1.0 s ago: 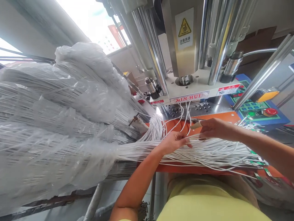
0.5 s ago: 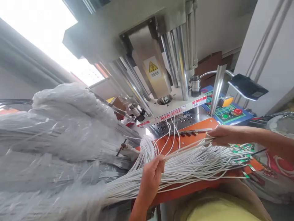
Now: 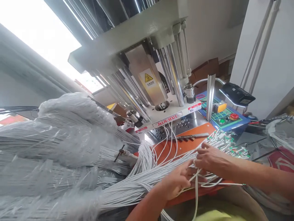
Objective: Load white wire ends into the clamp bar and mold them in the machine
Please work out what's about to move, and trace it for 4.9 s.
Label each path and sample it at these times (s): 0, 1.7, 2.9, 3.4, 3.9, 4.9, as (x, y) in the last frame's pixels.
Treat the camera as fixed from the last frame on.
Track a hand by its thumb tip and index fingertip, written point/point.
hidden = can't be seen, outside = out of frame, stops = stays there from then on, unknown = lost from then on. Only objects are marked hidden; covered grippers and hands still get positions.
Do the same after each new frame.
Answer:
metal clamp bar: (193, 136) (192, 137) (192, 141) (195, 143) stops
small bunch of white wires: (197, 184) (183, 186) (188, 191) (189, 189) (187, 182) (188, 178)
left hand: (199, 190)/(205, 166) (186, 153)/(183, 154) (200, 155)/(204, 154) (200, 154)/(201, 154) (192, 146)/(192, 148) (196, 149)/(193, 154)
right hand: (198, 167)/(201, 168) (209, 141)/(203, 143) (206, 150)/(200, 150) (203, 154)/(202, 151) (200, 154)/(201, 152) (200, 154)/(201, 151)

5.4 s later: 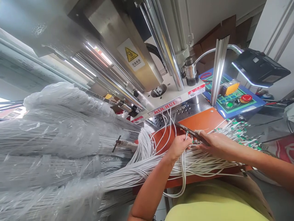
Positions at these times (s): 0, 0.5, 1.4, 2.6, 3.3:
left hand: (194, 140)/(191, 144) (194, 139)/(191, 144) (185, 132)/(189, 136) (185, 137)/(187, 135) (185, 138)/(189, 136)
right hand: (198, 144)/(200, 141) (199, 145)/(201, 141) (200, 144)/(197, 135) (199, 144)/(199, 138) (198, 143)/(199, 138)

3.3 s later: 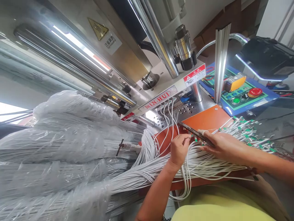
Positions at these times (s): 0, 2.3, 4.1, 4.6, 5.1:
metal clamp bar: (198, 135) (191, 135) stops
small bunch of white wires: (187, 173) (188, 162) (188, 147) stops
right hand: (202, 145)/(203, 139) (208, 147)/(204, 140) (175, 106)/(173, 104) unknown

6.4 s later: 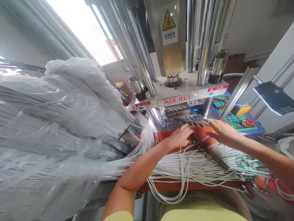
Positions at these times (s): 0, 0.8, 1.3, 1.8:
metal clamp bar: (208, 151) (184, 111) (180, 109) (177, 107)
small bunch of white wires: (184, 169) (183, 136) (176, 128) (175, 127)
left hand: (191, 142)/(196, 132) (177, 115)/(177, 109) (171, 109)/(169, 106) (172, 108)/(168, 106)

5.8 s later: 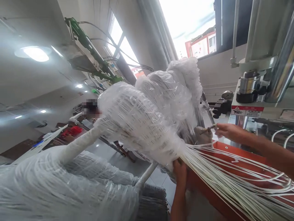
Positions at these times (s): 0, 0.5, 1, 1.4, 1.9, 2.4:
small bunch of white wires: (281, 136) (281, 136) outside (287, 162) (279, 160) (285, 163)
right hand: (216, 127)/(215, 132) outside/(287, 186) outside outside outside outside

